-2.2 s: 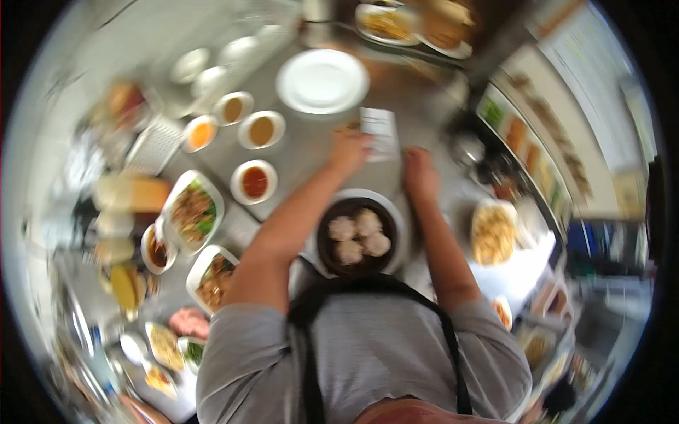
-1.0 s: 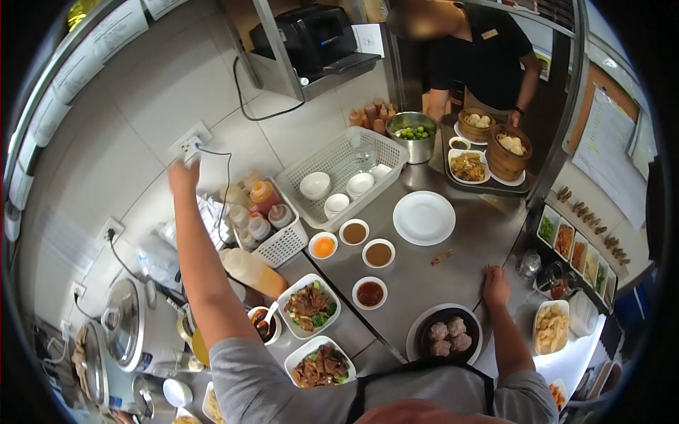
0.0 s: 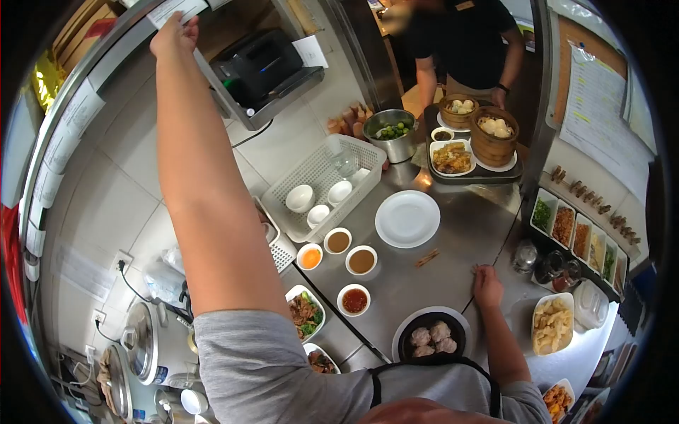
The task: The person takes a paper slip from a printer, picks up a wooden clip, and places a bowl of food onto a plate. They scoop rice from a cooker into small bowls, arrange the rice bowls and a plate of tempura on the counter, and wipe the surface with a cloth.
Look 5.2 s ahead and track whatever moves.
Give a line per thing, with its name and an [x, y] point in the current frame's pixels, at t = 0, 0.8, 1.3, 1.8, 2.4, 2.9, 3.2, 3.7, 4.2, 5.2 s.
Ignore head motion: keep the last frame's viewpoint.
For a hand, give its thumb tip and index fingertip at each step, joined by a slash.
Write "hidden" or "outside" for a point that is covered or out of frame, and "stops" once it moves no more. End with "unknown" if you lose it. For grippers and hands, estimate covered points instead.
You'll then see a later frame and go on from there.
white order ticket: hidden [88, 101] [130, 58] [137, 53] [131, 63] stops
white order ticket: [63, 142] [63, 142] hidden hidden [84, 114] [109, 93] hidden hidden hidden hidden
white order ticket: [83, 108] [83, 108] [83, 108] [83, 108] [83, 108] [54, 163] [45, 187] [80, 142] hidden hidden
left hand: [181, 12]/[181, 18] [81, 120]/[91, 124] [135, 62]/[131, 69] [132, 55]/[134, 64] [83, 118]/[80, 120] [92, 89]/[98, 91] [49, 169]/[68, 165] [75, 141]/[75, 141] [70, 150]/[84, 150] [421, 267]/[414, 254]
right hand: [481, 273]/[482, 271] [480, 273]/[482, 271] [479, 271]/[482, 270] [480, 273]/[483, 270] [480, 273]/[482, 270] [478, 271]/[480, 268] [479, 272]/[481, 268] [478, 270]/[481, 268] [476, 268]/[484, 257] [598, 223]/[598, 219]

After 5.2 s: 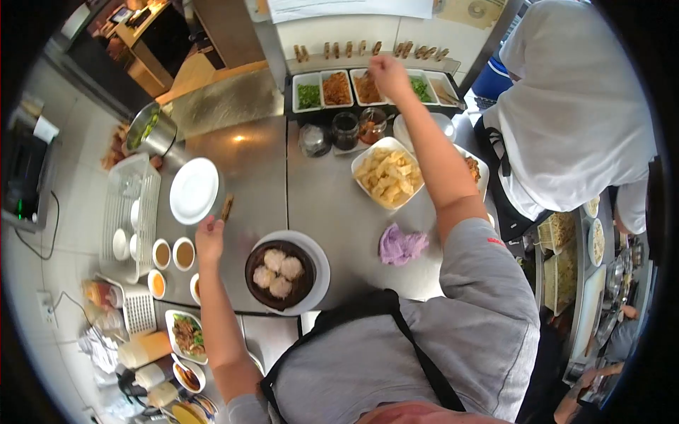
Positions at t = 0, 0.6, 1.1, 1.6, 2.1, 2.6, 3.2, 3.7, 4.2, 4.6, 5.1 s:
bamboo steamer of dumplings: [279, 275] [279, 275] [279, 275] [279, 275] [279, 275] [279, 275] [280, 274] [277, 259] [269, 254] stops
wooden clip: [227, 208] [250, 162] [334, 111] [459, 62] [461, 56] hidden hidden hidden hidden hidden hidden
left hand: [220, 224]/[210, 219] [254, 173]/[255, 171] [297, 154]/[286, 138] [205, 281]/[202, 276] [253, 300]/[245, 295] [270, 298]/[251, 291] [269, 295]/[249, 284] [258, 281]/[245, 270] [250, 274]/[236, 265] [246, 270]/[237, 263] [242, 274]/[237, 269]
right hand: [370, 65]/[371, 62] [366, 58]/[364, 46] [356, 97]/[354, 88] [460, 61]/[461, 58] [464, 49]/[468, 40] [293, 127]/[284, 122] [294, 229]/[296, 224] [286, 233]/[285, 225] [279, 231]/[279, 222] stops

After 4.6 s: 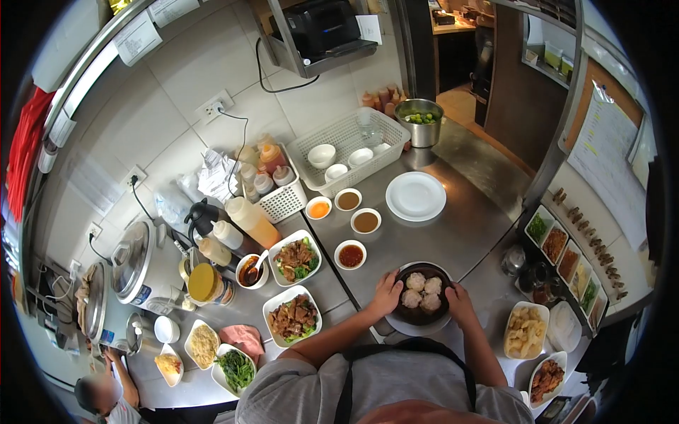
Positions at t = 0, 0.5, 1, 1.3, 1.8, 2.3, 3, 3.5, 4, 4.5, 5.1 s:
wooden clip: hidden hidden hidden hidden hidden hidden hidden [591, 244] [531, 271] [461, 291] [461, 290]
left hand: [399, 283]/[397, 271] [397, 283]/[393, 275] [400, 283]/[393, 276] [367, 115]/[346, 90] outside outside outside [362, 146]/[360, 122] [393, 275]/[388, 268] [363, 261]/[357, 251] [240, 229]/[221, 234]
right hand: [448, 289]/[450, 284] [447, 290]/[450, 284] [508, 266]/[509, 258] [483, 269]/[478, 268] [488, 276]/[483, 275] [486, 277]/[482, 277] [481, 275]/[478, 278] [592, 249]/[596, 241] [579, 221]/[580, 225] [471, 283]/[472, 285] [471, 284]/[472, 283]

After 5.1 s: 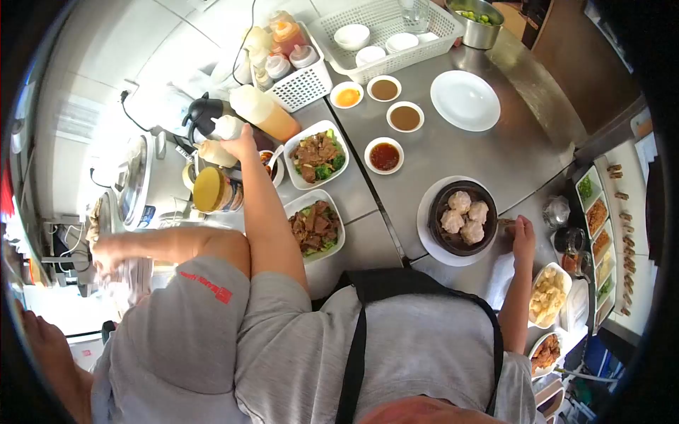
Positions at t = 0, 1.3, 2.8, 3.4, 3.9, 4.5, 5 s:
bamboo steamer of dumplings: [464, 217] [465, 203] [510, 161] [524, 150] stops
white round underplate: [457, 220] [460, 210] [502, 168] [517, 157] stops
wooden clip: [506, 223] [511, 201] [544, 160] [556, 159] stops
white-capped squeeze bottle of dark sauce: [233, 129] [383, 193] [332, 117] [234, 139] [241, 130] stops
left hand: [247, 123]/[225, 132] [384, 212]/[389, 180] [352, 127]/[320, 94] [230, 128]/[200, 141] [244, 134]/[218, 140] [304, 162]/[319, 161] [428, 299]/[452, 295]
right hand: [518, 220]/[518, 217] [488, 235]/[485, 235] [529, 191]/[527, 192] [525, 197]/[529, 195] [520, 201]/[521, 199] stops

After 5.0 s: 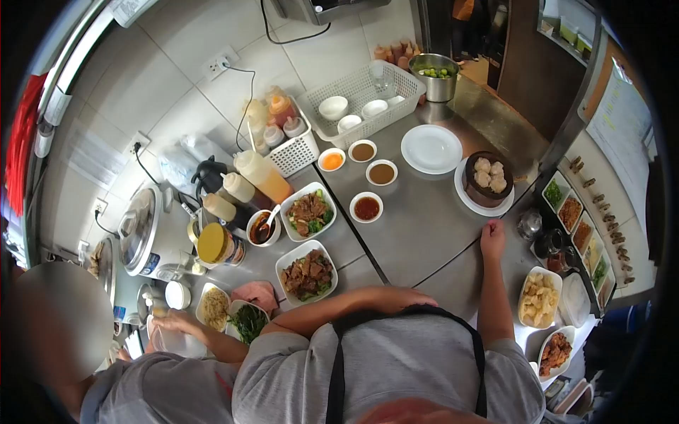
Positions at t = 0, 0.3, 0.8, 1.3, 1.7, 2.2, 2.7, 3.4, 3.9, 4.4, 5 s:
empty white round plate: [432, 149] [432, 149] [432, 149] [432, 149] [432, 149] [434, 146] [394, 131] [209, 305] [173, 320] [126, 335] [152, 348]
left hand: [416, 312]/[438, 305] [356, 376]/[416, 363] [350, 380]/[395, 371] [382, 410]/[413, 399] [370, 413]/[421, 397] [245, 383]/[271, 342] [180, 351]/[181, 349] [160, 360]/[158, 357] [163, 336]/[168, 323] [132, 355]/[132, 348] [144, 341]/[146, 337]
right hand: [488, 224]/[489, 224] [488, 221]/[489, 222] [487, 223]/[489, 222] [486, 229]/[487, 226] [469, 222]/[471, 221] [441, 157]/[436, 163] [415, 151]/[415, 144] [220, 306]/[217, 292] [181, 308]/[182, 308] [241, 304]/[242, 307] [232, 328]/[237, 328]

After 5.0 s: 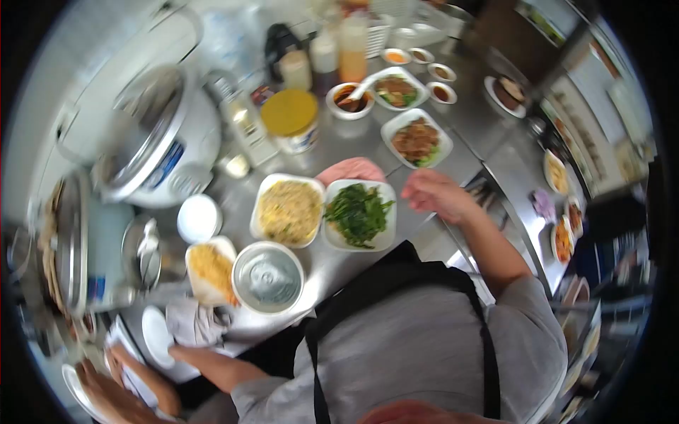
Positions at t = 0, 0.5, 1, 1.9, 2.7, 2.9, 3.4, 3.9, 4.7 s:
purple cloth: [543, 206] [543, 206] [527, 147] [498, 123] [461, 138] stops
small bowl of red sauce: [441, 93] [441, 93] [441, 93] [441, 93] [440, 92] [433, 89] [421, 75] stops
left hand: [144, 329]/[145, 322] [209, 185]/[208, 174] outside [456, 107]/[442, 82] [462, 130]/[452, 111] [452, 149]/[439, 132] [464, 129]/[449, 112] [549, 122]/[532, 126] [565, 127]/[554, 136]
right hand: [415, 180]/[411, 184] [509, 175]/[517, 174] [535, 142]/[537, 142] [497, 125]/[500, 116] [454, 92]/[450, 96] [446, 85]/[439, 90] [434, 72]/[428, 76] [452, 78]/[447, 87] [456, 78]/[453, 83]

